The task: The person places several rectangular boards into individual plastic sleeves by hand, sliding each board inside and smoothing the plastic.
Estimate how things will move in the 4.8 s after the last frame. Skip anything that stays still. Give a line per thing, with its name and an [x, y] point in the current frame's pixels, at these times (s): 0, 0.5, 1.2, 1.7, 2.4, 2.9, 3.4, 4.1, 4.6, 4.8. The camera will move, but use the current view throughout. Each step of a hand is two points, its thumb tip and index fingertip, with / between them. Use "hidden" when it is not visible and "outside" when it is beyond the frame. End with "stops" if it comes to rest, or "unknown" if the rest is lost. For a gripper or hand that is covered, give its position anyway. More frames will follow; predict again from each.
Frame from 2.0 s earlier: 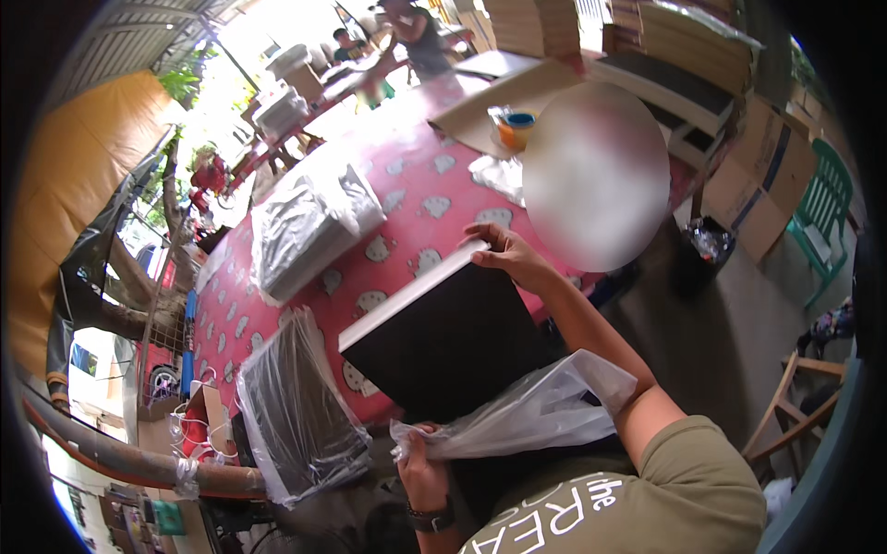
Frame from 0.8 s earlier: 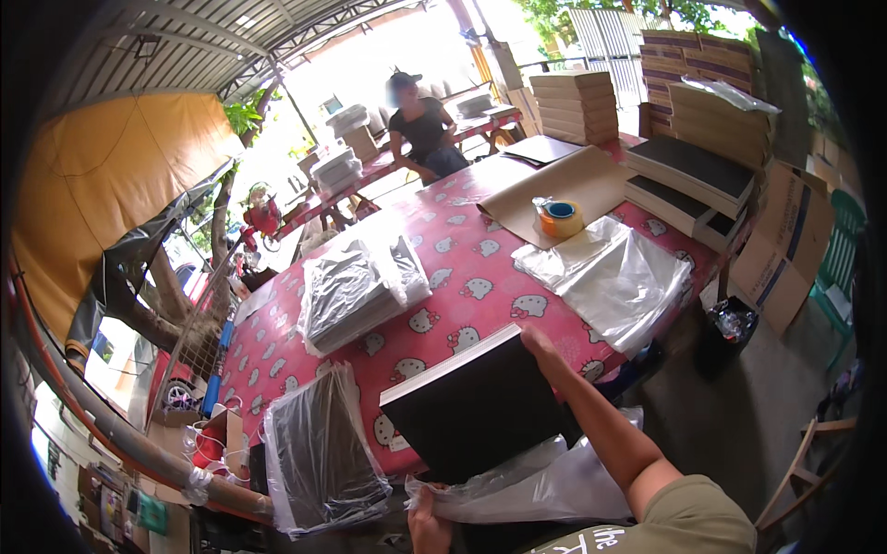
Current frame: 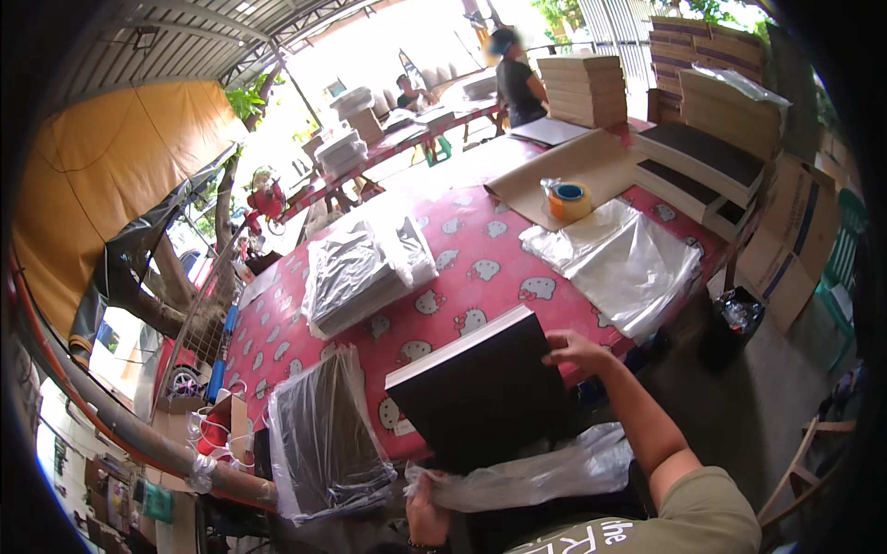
bunch of clear plastic sleeves: [527, 474] [498, 477] [489, 480] [488, 487] [512, 463] [519, 449] [518, 441] [505, 455] stops
left hand: [423, 477]/[437, 475] [438, 478]/[453, 477] [423, 481]/[440, 470] [409, 491]/[424, 482] [456, 443]/[466, 443] [471, 435]/[476, 434] [458, 431]/[466, 437] [456, 428]/[468, 427] [452, 436]/[464, 445] [453, 447]/[466, 448]
right hand: [546, 360]/[533, 349] [549, 365]/[543, 318] [507, 294]/[497, 269] [542, 353]/[520, 323] [486, 448]/[483, 428] [497, 430]/[503, 422] [497, 419]/[499, 413] [502, 410]/[506, 415] [485, 418]/[490, 416] [509, 383]/[504, 402]

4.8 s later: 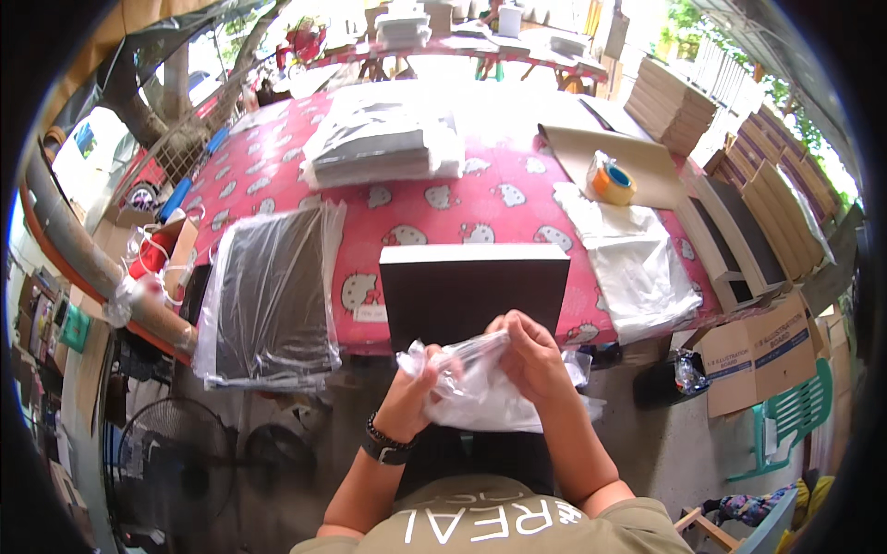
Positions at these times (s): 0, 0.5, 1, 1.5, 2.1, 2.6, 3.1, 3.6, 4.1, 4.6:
black-and-white board: hidden hidden hidden hidden hidden [478, 275] [467, 339] [467, 339] [467, 339] [476, 338]
clear plastic sleeve: hidden hidden [449, 434] [506, 401] [457, 411] [475, 328] [475, 307] [455, 328] [457, 337] [472, 334]
bunch of clear plastic sleeves: [482, 388] [478, 403] [488, 375] [475, 471] [480, 491] [471, 399] [459, 419] [479, 446] [469, 453] [488, 446]
left hand: [433, 363]/[439, 368] [385, 362]/[361, 320] [343, 358]/[375, 366] [337, 408]/[385, 406] [282, 366]/[338, 351] [366, 292]/[368, 263] [330, 315]/[340, 316] [376, 397]/[382, 400] [382, 420]/[381, 424] [407, 409]/[394, 397]
right hand: [520, 316]/[505, 334] [555, 337]/[552, 328] [537, 486]/[510, 474] [643, 351]/[607, 348] [581, 402]/[580, 381] [576, 305]/[581, 291] [572, 307]/[557, 295] [543, 395]/[538, 392] [529, 428]/[529, 418] [536, 429]/[530, 422]

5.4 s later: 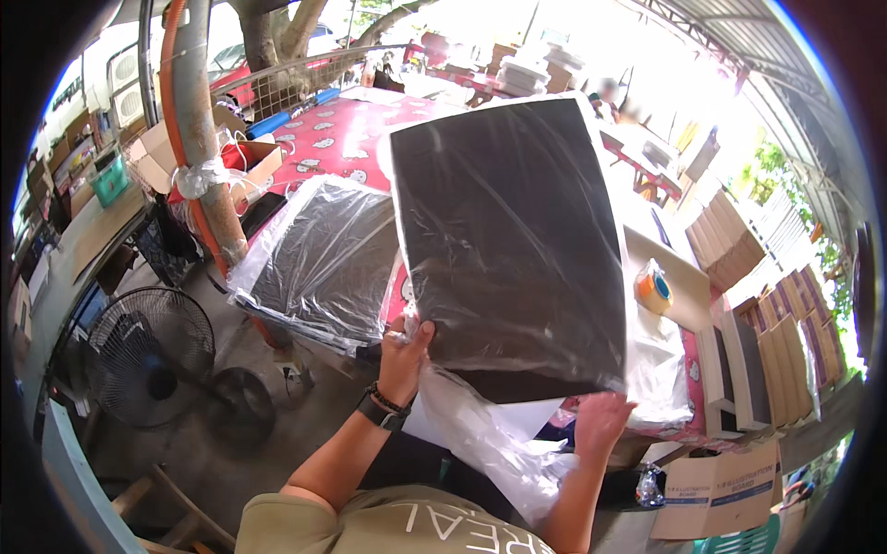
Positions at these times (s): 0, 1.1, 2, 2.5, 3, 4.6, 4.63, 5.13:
black-and-white board: [510, 249] [465, 195] [338, 252] [321, 263] [314, 254] stops
clear plastic sleeve: [506, 242] [458, 190] [349, 249] [329, 259] [321, 250] stops
bunch of clear plastic sleeves: [492, 443] [463, 412] [440, 446] [410, 423] [385, 421] [517, 421] stops
left hand: [428, 325]/[425, 328] [445, 345]/[435, 350] [429, 392]/[424, 389] [338, 350]/[352, 356] [327, 365]/[324, 356] [484, 375]/[485, 370] stops
right hand: [634, 415]/[612, 393] [555, 264]/[556, 266] [312, 310]/[300, 285] [382, 353]/[380, 326] [348, 368]/[337, 353] [544, 386]/[547, 379] [537, 387]/[542, 375] [511, 374]/[514, 373]

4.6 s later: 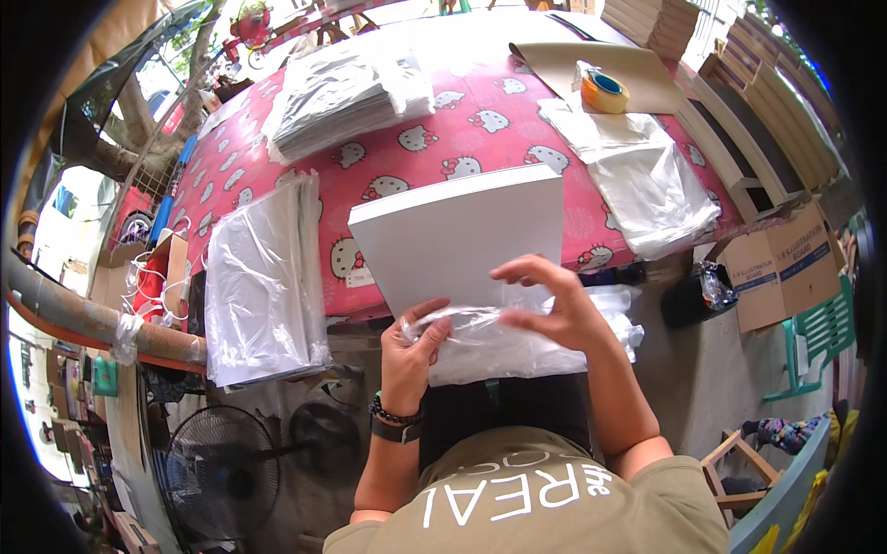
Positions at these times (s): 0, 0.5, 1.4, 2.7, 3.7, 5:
clear plastic sleeve: hidden hidden hidden [475, 365] [507, 337] [470, 274]
bunch of clear plastic sleeves: [513, 343] [504, 356] [509, 358] [575, 338] [516, 415] [492, 362]
left hand: [444, 318]/[446, 306] [434, 319]/[438, 318] [453, 330]/[449, 323] [406, 344]/[428, 351] [335, 394]/[376, 391] [349, 250]/[345, 223]
right hand: [505, 301]/[507, 281] [469, 301]/[474, 296] [472, 298]/[472, 301] [497, 323]/[492, 338] [649, 279]/[603, 262] [572, 208]/[565, 183]

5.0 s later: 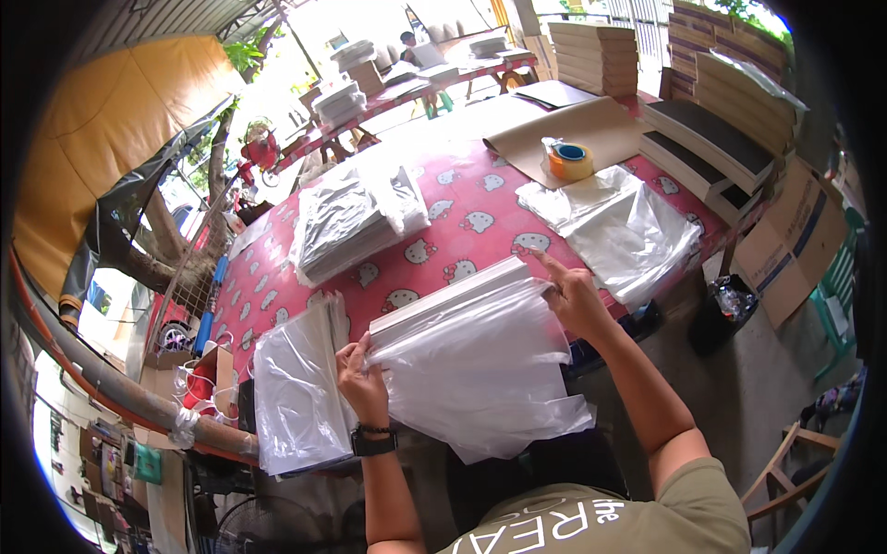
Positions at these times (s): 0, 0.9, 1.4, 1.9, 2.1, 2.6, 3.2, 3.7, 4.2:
black-and-white board: [468, 346] [482, 362] [485, 362] [495, 370] [495, 369] [498, 367] [490, 367] [488, 358] [502, 376]
clear plastic sleeve: [471, 360] [477, 359] [482, 363] [492, 367] [493, 367] [496, 365] [489, 364] [483, 356] [500, 374]
bunch of clear plastic sleeves: [506, 429] [521, 448] [548, 441] [553, 452] [545, 459] [543, 459] [536, 460] [541, 442] [556, 450]
left hand: [373, 355]/[367, 334] [407, 434]/[418, 440] [415, 411]/[426, 419] [451, 459]/[456, 462] [455, 464]/[460, 469] [462, 462]/[456, 470] [459, 465]/[452, 471] [455, 439]/[428, 426] [463, 441]/[439, 426]
right hand: [545, 286]/[534, 267] [573, 377]/[568, 375] [574, 392]/[567, 392] [586, 409]/[576, 408] [584, 416]/[580, 410] [590, 417]/[588, 409] [582, 419]/[582, 412] [581, 432]/[581, 427] [575, 435]/[573, 427]

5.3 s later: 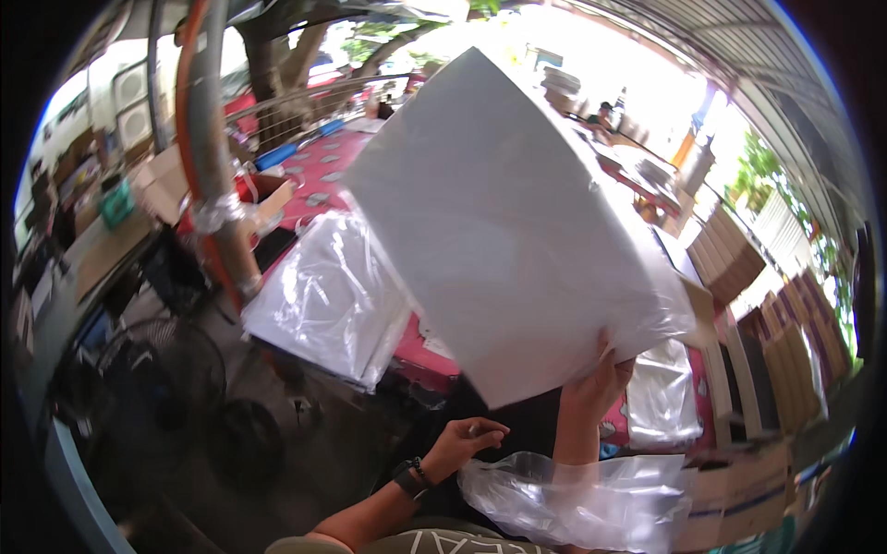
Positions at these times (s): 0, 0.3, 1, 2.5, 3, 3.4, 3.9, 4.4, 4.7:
black-and-white board: [506, 229] [349, 259] [327, 300] [319, 296] [329, 291] stops
clear plastic sleeve: [513, 229] [346, 252] [335, 292] [326, 292] [331, 290] stops
bunch of clear plastic sleeves: [575, 499] [515, 442] [480, 460] [429, 438] [336, 418] [313, 422] [296, 431] [504, 443] [513, 432]
left hand: [501, 432]/[505, 428] [456, 433]/[460, 432] [369, 403]/[378, 409] [337, 376]/[335, 364] [237, 312]/[226, 320] [226, 317]/[224, 328] [306, 372]/[319, 367] [507, 415]/[509, 399] [514, 414]/[514, 401]
right hand: [603, 335]/[610, 323] [373, 300]/[367, 285] [396, 348]/[406, 332] [358, 390]/[352, 362] [354, 386]/[350, 360] [352, 386]/[351, 364] [362, 422]/[364, 399] [515, 411]/[513, 412] [543, 405]/[538, 404]

